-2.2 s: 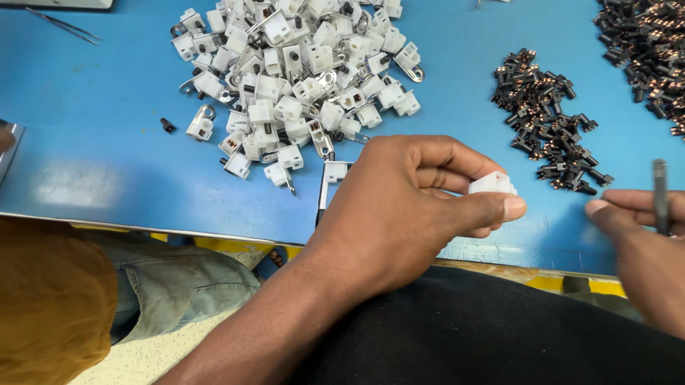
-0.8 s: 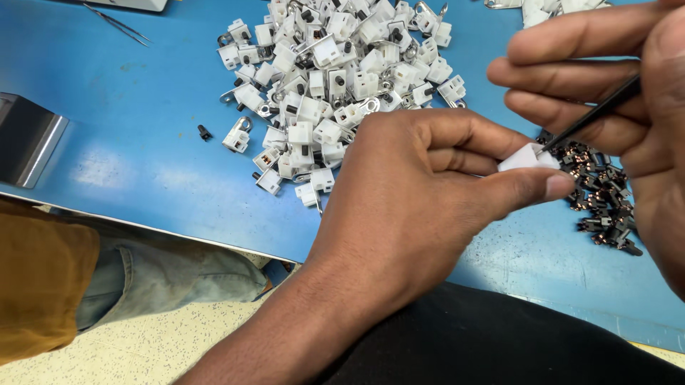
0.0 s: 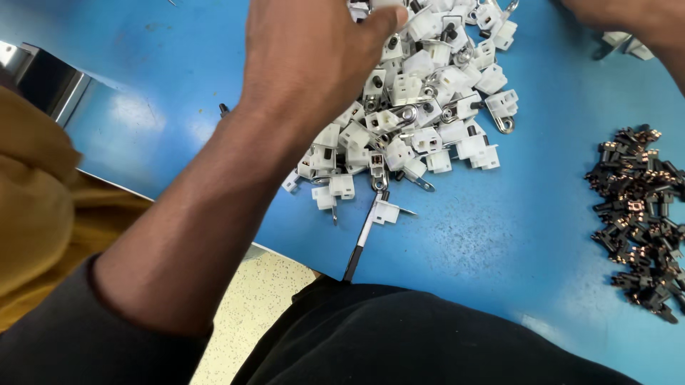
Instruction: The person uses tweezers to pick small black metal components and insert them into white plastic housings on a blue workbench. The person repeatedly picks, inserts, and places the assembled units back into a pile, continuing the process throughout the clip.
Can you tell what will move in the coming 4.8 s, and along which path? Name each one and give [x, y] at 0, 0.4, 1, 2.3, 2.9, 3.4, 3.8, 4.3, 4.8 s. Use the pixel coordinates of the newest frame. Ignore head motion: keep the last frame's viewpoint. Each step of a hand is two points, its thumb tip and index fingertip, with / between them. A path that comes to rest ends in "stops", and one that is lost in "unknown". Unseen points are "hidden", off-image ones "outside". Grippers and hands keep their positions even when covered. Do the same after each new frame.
dark metal tweezers: [657, 100] [646, 66] hidden hidden outside [665, 239] [678, 66] [626, 95] [641, 33]
white plastic housing: hidden [551, 92] [435, 290] [627, 250] [581, 230] [579, 210] [540, 118] [570, 131] hidden
left hand: [407, 21]/outside [528, 143]/[516, 72] [432, 321]/[444, 255] [646, 295]/[624, 249] [603, 273]/[591, 223] [590, 247]/[570, 213] [560, 149]/[549, 115] [592, 160]/[587, 134] unknown
right hand: [551, 10]/[562, 4] [557, 102]/[556, 102] [638, 303]/[646, 313] outside outside unknown

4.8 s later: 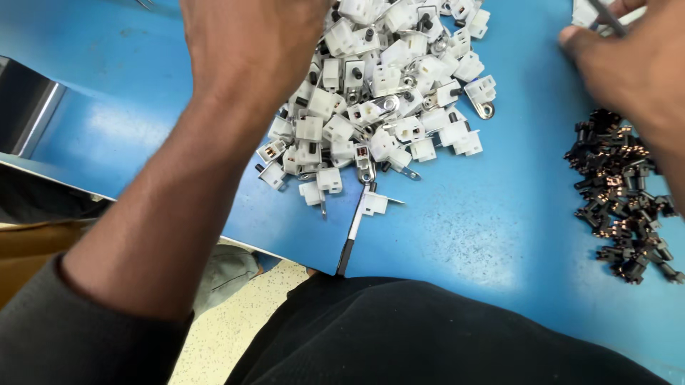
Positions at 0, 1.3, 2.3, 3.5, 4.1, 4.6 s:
dark metal tweezers: [607, 16] outside outside outside [680, 185] [655, 143]
white plastic housing: hidden [597, 274] [575, 234] hidden hidden hidden
white plastic housing: hidden hidden hidden [519, 235] [566, 246] [537, 235]
right hand: [577, 30]/[601, 30] [655, 241]/[652, 228] outside/[614, 72] [637, 235]/[617, 247] [644, 189]/[645, 176] [579, 213]/[585, 210]

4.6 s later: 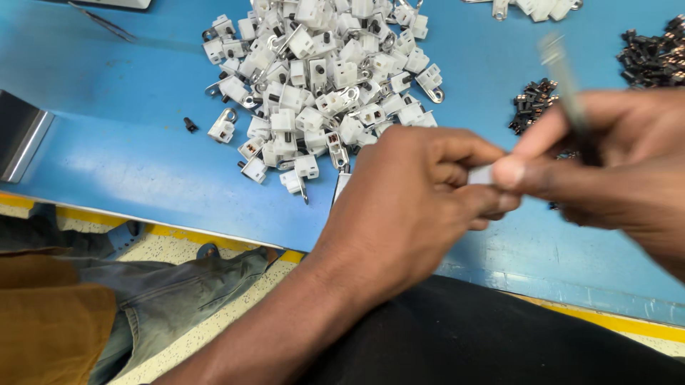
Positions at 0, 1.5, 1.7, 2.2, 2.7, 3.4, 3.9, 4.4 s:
dark metal tweezers: [569, 98] hidden [511, 76] [625, 229] [629, 212] [610, 157] [556, 139] hidden
white plastic housing: hidden hidden [448, 133] [476, 210] [523, 222] [496, 189] [503, 165] hidden
white plastic housing: [500, 7] [500, 7] [500, 7] [500, 7] [500, 7] [500, 7] [500, 7] [471, 9]
small black component with copper contacts: hidden hidden hidden [582, 233] [564, 220] [517, 187] hidden hidden
left hand: [519, 197]/[513, 170] [371, 29]/outside [478, 140]/[464, 118] [500, 235]/[491, 217] [554, 251]/[539, 222] [524, 218]/[502, 191] [533, 194]/[510, 180] outside/[299, 15]
right hand: [524, 167]/[531, 166] [478, 5]/[484, 15] [496, 138]/[495, 136] [578, 244]/[601, 233] [581, 232]/[587, 227] [576, 105]/[551, 112] [564, 24]/[473, 76] [508, 12]/[507, 21]

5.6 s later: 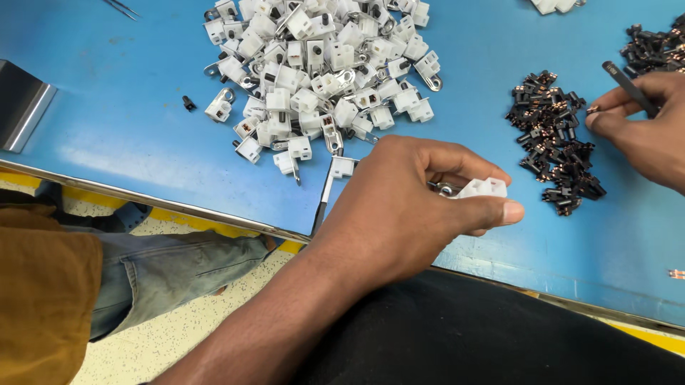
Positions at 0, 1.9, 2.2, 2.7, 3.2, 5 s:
dark metal tweezers: [630, 89] hidden hidden [637, 197] [610, 191] hidden
white plastic housing: hidden hidden [589, 41] [495, 200] [501, 204] [513, 140]
small black component with copper contacts: hidden hidden hidden hidden [555, 200] [533, 137]
left hand: [521, 213]/[499, 193] outside [436, 20]/outside [511, 216]/[495, 205] [518, 228]/[501, 204] [525, 164]/[512, 133]
right hand: [595, 116]/[605, 109] outside [561, 48]/[555, 38] [570, 212]/[599, 203] [563, 208]/[578, 207] unknown

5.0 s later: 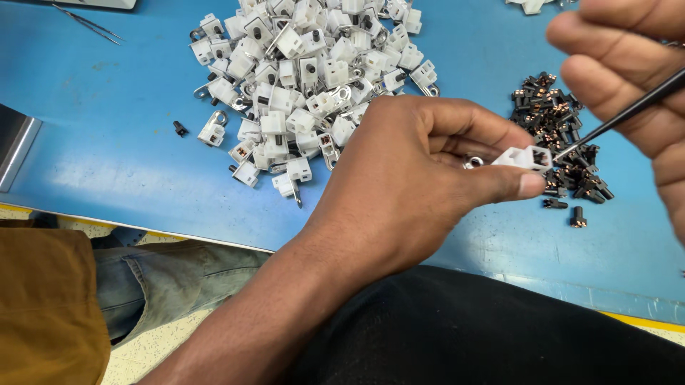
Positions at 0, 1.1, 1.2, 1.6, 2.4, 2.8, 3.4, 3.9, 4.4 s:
dark metal tweezers: hidden hidden hidden hidden [615, 210] [613, 174] [609, 108] [616, 120] [583, 120]
white plastic housing: hidden hidden hidden [567, 134] [555, 233] [566, 195] [512, 178] [531, 182] [521, 147]
small black component with copper contacts: hidden hidden hidden hidden [566, 205] [590, 152] [534, 160] [545, 174] hidden
left hand: [535, 187]/[517, 151] [359, 15]/[341, 30] unknown

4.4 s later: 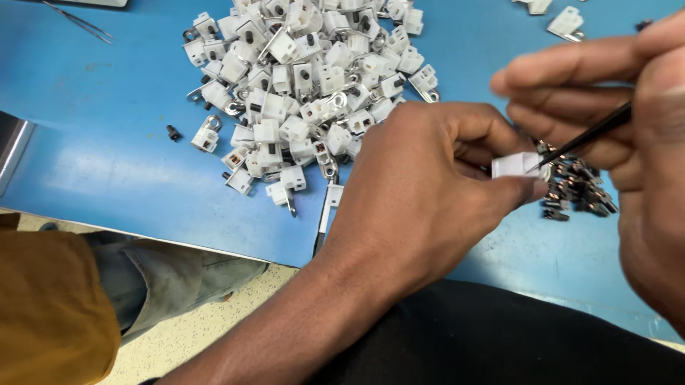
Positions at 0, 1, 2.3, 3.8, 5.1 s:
dark metal tweezers: [586, 136] [627, 182] [603, 227] outside [684, 202]
white plastic housing: [519, 166] [298, 25] hidden hidden hidden
white plastic housing: [566, 24] [471, 195] [490, 169] hidden hidden
white plastic housing: hidden hidden hidden [553, 6] [501, 213]
left hand: [540, 187]/[522, 168] [520, 230]/[508, 192] [521, 215]/[517, 192] unknown
right hand: [635, 98]/[573, 72] [575, 205]/[569, 198] [523, 214]/[530, 190] [523, 2]/outside [559, 194]/[551, 177]

